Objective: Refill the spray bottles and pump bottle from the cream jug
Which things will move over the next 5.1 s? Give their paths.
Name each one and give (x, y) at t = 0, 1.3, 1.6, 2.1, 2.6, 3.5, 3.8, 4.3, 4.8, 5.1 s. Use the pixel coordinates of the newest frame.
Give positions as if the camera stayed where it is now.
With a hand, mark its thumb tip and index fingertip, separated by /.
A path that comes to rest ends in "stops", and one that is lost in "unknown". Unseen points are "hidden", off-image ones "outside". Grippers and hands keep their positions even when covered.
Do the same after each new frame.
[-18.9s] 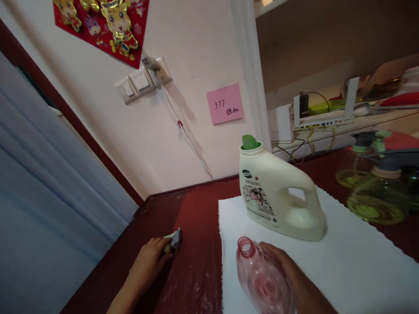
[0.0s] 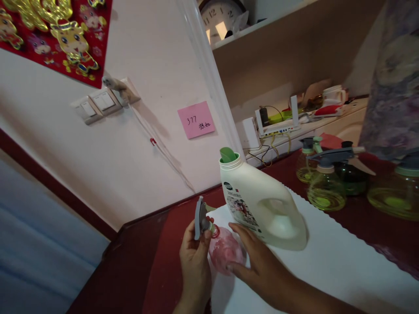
pink translucent spray bottle: (226, 249) (226, 257) stops
grey and green trigger spray head with tube: (202, 219) (205, 227) stops
left hand: (208, 228)/(201, 219) (215, 233)/(206, 220) (221, 231)/(207, 224) (214, 232)/(213, 226) (215, 231)/(217, 226) (216, 231)/(215, 224) stops
right hand: (234, 262)/(229, 227) (208, 223)/(206, 224) stops

